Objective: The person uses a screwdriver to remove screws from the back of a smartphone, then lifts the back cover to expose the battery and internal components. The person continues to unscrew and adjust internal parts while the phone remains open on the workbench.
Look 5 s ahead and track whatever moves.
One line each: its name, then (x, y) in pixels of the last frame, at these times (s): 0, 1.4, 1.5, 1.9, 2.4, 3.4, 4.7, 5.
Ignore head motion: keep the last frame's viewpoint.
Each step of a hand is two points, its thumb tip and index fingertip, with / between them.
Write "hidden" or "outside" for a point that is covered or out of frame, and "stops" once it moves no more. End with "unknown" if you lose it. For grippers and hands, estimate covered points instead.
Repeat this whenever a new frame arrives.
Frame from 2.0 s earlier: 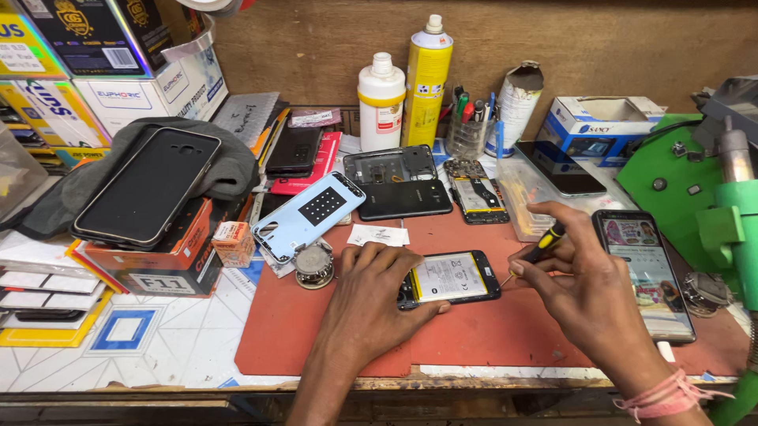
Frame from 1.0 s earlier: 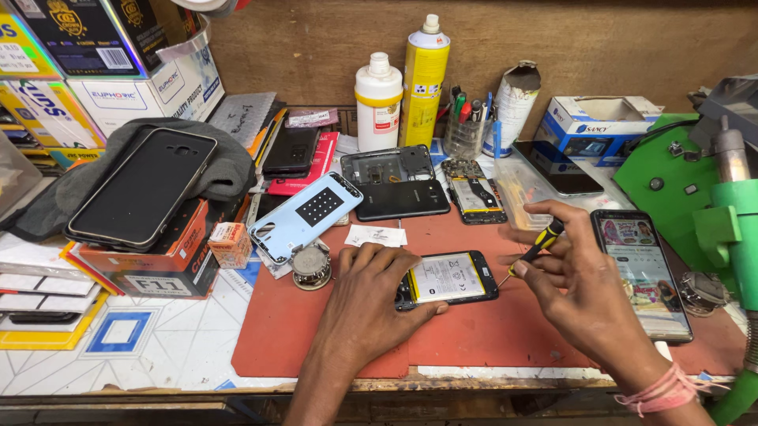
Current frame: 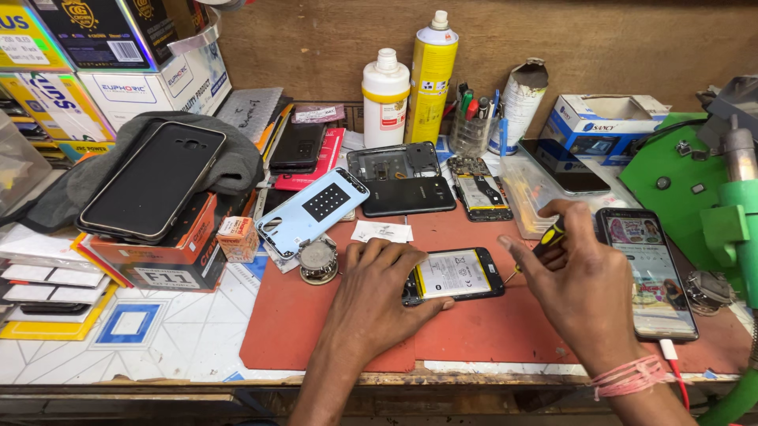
right hand: (511, 244)/(550, 215) (525, 265)/(540, 193) (544, 262)/(534, 191) (531, 263)/(549, 197) (515, 263)/(541, 208) (518, 263)/(538, 207) (511, 260)/(537, 198) (514, 274)/(527, 188)

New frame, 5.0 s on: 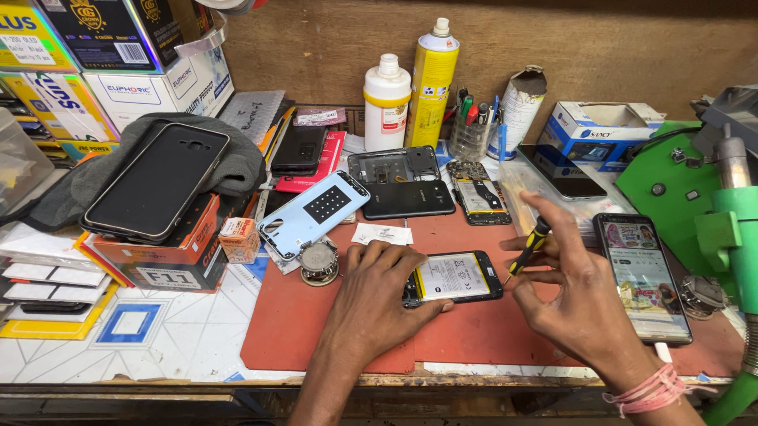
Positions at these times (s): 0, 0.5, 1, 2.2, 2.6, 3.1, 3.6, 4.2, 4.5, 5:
yellow and black screwdriver: (527, 251) (543, 251) (564, 256) (568, 280) (569, 281) (576, 282) (573, 280) (559, 278) (554, 273) (434, 238)
left hand: (448, 311)/(421, 263) (449, 312)/(420, 264) (447, 312)/(418, 262) (448, 313)/(421, 264) (485, 304)/(475, 282) (489, 291)/(490, 281) (369, 283)/(365, 275) (369, 292)/(375, 266) (328, 273)/(343, 271) (295, 260)/(317, 306)
right hand: (514, 275)/(527, 190) (522, 257)/(540, 194) (548, 257)/(592, 215) (557, 276)/(603, 246) (557, 277)/(603, 249) (563, 277)/(615, 252) (561, 277)/(613, 250) (548, 275)/(597, 245) (542, 272)/(592, 233) (425, 237)/(461, 198)

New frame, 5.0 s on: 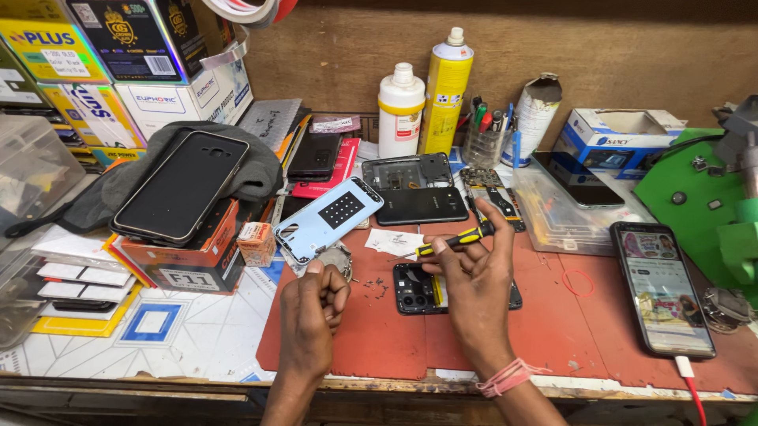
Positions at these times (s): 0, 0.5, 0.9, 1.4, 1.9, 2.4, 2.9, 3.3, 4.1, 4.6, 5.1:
yellow and black screwdriver: (448, 244) (438, 256) (433, 258) (437, 265) (433, 264) (439, 262) (543, 252) (570, 255) stops
left hand: (311, 263)/(331, 309) (272, 257)/(303, 299) (286, 256)/(311, 299) (311, 255)/(323, 303) (317, 255)/(328, 302) (330, 256)/(334, 304) (425, 321)/(401, 282) (438, 317)/(425, 268) (503, 322)/(480, 267) (505, 324)/(481, 274) (505, 323)/(480, 275)
right hand: (439, 243)/(475, 205) (427, 254)/(459, 216) (425, 257)/(455, 217) (429, 261)/(457, 221) (424, 263)/(448, 224) (429, 260)/(459, 221) (541, 249)/(580, 221) (571, 253)/(602, 227) (573, 256)/(608, 234) stops

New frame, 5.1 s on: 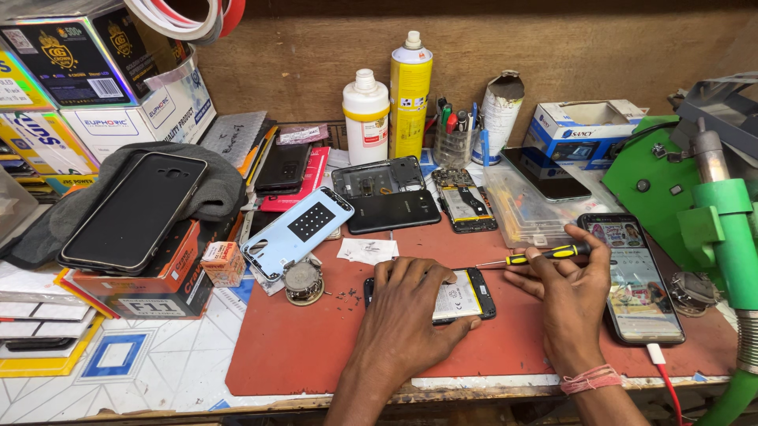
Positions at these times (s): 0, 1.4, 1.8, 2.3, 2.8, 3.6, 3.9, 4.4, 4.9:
yellow and black screwdriver: (534, 256) (534, 257) (533, 256) (530, 253) (490, 244) (492, 230) (487, 228) (495, 230) (498, 230)
right hand: (533, 253)/(566, 228) (532, 254)/(567, 227) (532, 253)/(567, 225) (521, 251)/(564, 214) (476, 246)/(485, 198) (488, 232)/(487, 179) (473, 232)/(482, 185) (470, 237)/(495, 199) (474, 236)/(507, 187)

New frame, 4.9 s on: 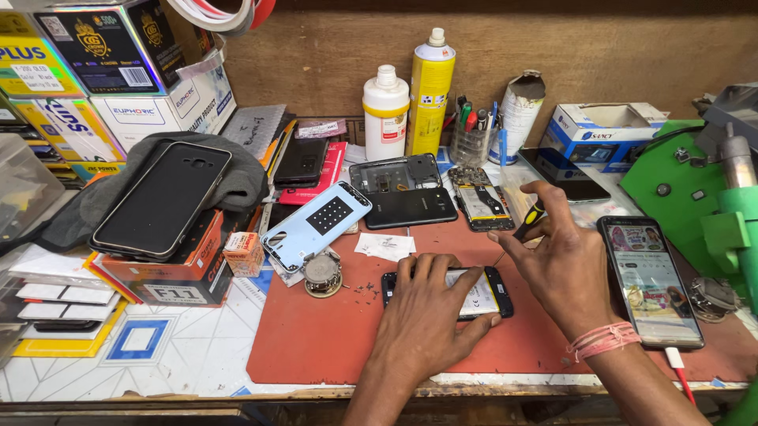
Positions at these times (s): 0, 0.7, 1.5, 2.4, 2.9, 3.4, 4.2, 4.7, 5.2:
yellow and black screwdriver: (521, 230) (516, 233) (517, 232) (517, 234) (513, 230) (521, 230) (575, 255) stops
left hand: (495, 323)/(478, 266) (493, 322)/(475, 268) (492, 322)/(476, 267) (493, 323)/(476, 266) (496, 323)/(478, 266) (494, 320)/(479, 264) (481, 328)/(451, 271) (480, 326)/(465, 261) (483, 325)/(455, 262)
right hand: (497, 235)/(532, 188) (493, 243)/(512, 189) (494, 245)/(518, 194) (491, 242)/(517, 201) (500, 241)/(508, 185) (493, 236)/(525, 194) (570, 244)/(619, 228) (565, 243)/(610, 227) (557, 250)/(604, 226)

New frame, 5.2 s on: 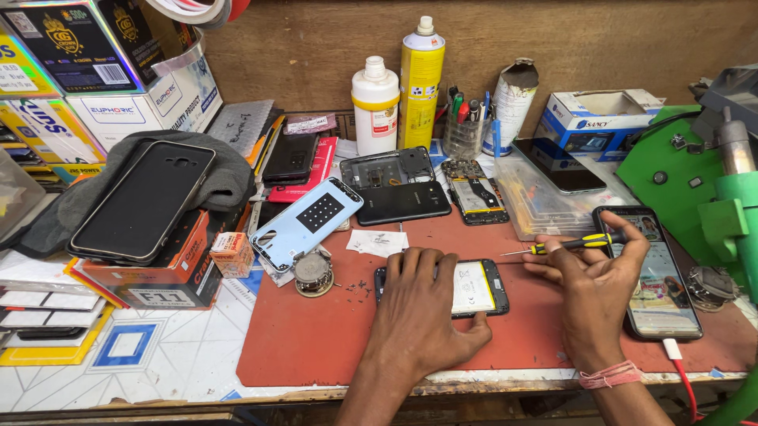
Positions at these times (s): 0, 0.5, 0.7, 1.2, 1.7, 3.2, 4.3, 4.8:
yellow and black screwdriver: (566, 245) (548, 243) (550, 244) (550, 245) (549, 243) (422, 254) (397, 266) (398, 266)
left hand: (478, 321)/(448, 257) (478, 321)/(447, 263) (480, 320)/(447, 262) (463, 286)/(443, 245) (363, 248)/(379, 263) (236, 301)/(295, 304) (246, 294)/(298, 301) (248, 292)/(301, 299)
right hand: (553, 242)/(602, 216) (530, 246)/(578, 201) (532, 245)/(583, 202) (534, 246)/(579, 208) (538, 244)/(585, 203) (414, 258)/(449, 212) (392, 273)/(415, 223) (393, 273)/(418, 222)

